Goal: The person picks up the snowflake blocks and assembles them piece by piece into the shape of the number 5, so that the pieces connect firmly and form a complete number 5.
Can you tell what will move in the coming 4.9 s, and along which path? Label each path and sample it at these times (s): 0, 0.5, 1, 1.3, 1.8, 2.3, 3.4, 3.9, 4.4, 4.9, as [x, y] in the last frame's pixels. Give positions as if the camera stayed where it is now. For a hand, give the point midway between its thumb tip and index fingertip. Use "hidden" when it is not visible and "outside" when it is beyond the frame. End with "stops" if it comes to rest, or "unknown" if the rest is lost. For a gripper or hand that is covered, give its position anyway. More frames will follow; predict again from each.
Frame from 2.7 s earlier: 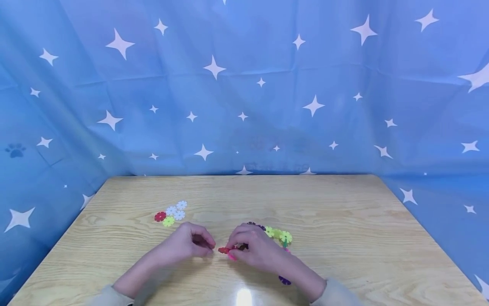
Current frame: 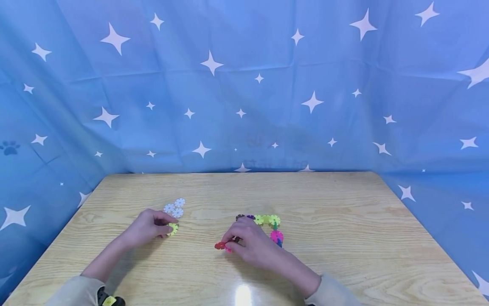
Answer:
yellow snowflake block: [173, 229] [191, 237] [209, 241] [211, 242] [213, 245] [213, 247] [215, 250] [217, 248] [218, 251] [218, 252]
left hand: [181, 228] [198, 235] [214, 239] [216, 241] [218, 243] [220, 244] [221, 246] [221, 245] [222, 246] [207, 232]
right hand: [229, 246] [231, 244] [231, 242] [232, 242] [231, 245] [230, 247] [229, 249] [226, 251] [224, 255] [225, 257]

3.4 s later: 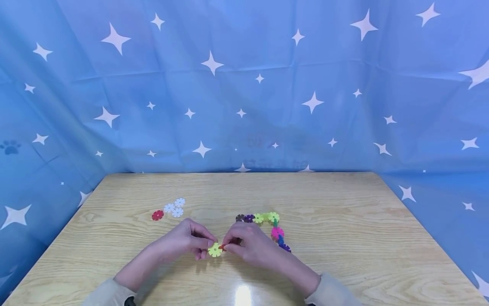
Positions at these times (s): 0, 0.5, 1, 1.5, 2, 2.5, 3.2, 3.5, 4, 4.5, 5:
red snowflake block: [157, 215] [157, 215] [157, 215] [157, 215] [158, 215] [156, 215] [159, 222] [165, 226] [189, 238] [210, 248] [213, 250]
left hand: [221, 245] [221, 245] [222, 246] [207, 232] [163, 213] [163, 216] [169, 224] [174, 227] [197, 237] [214, 248] [219, 249]

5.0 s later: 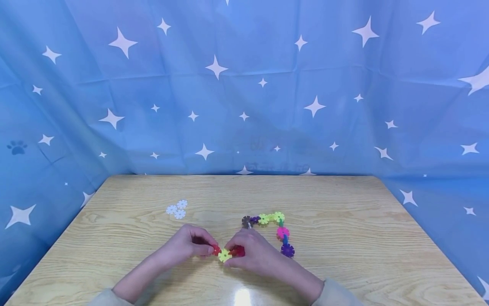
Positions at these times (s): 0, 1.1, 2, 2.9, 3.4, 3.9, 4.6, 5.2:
multicolored snowflake block assembly: [255, 221] [256, 221] [255, 220] [242, 219] stops
red snowflake block: [215, 251] [221, 253] [224, 255] [223, 257] [223, 253] stops
white snowflake block: [180, 214] [180, 214] [180, 214] [181, 215] [182, 226] [185, 235] [208, 249] [213, 253]
left hand: [221, 251] [225, 254] [211, 245] [186, 215] [190, 228] [193, 237] [213, 246] [220, 250]
right hand: [230, 260] [233, 262] [232, 257] [232, 258] [232, 254] stops

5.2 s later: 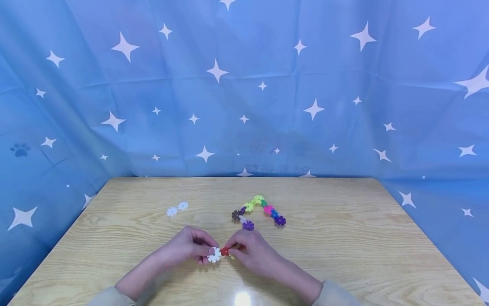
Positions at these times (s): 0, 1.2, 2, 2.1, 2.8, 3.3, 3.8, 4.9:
white snowflake block: [214, 254] [218, 256] [222, 256] stops
left hand: [221, 251] [223, 253] [226, 253] [227, 254] [198, 224] [173, 212] [178, 212] [177, 222]
right hand: [233, 253] [233, 256] [228, 261] stops

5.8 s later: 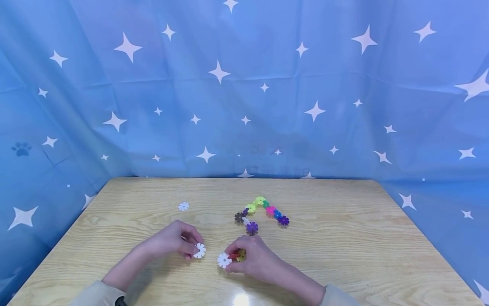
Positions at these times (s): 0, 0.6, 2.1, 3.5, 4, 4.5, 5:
white snowflake block: [224, 260] [224, 259] [228, 264] [230, 264] [228, 267] stops
white snowflake block: [199, 251] [210, 253] [223, 259] stops
left hand: [206, 248] [214, 252] [224, 259] stops

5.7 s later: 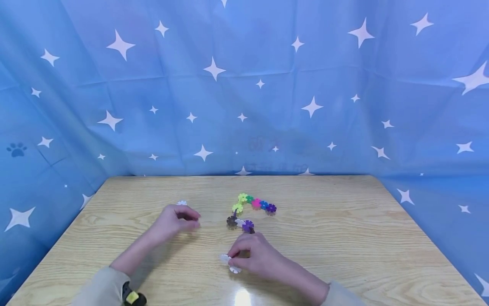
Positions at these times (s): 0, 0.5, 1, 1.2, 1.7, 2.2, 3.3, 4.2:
white snowflake block: [182, 203] [182, 204] [184, 207] [182, 207] [184, 213] [189, 225] [219, 253] [223, 257]
left hand: [205, 222] [189, 205] [189, 208] [189, 209] [192, 215] [198, 228] [227, 254] [230, 257]

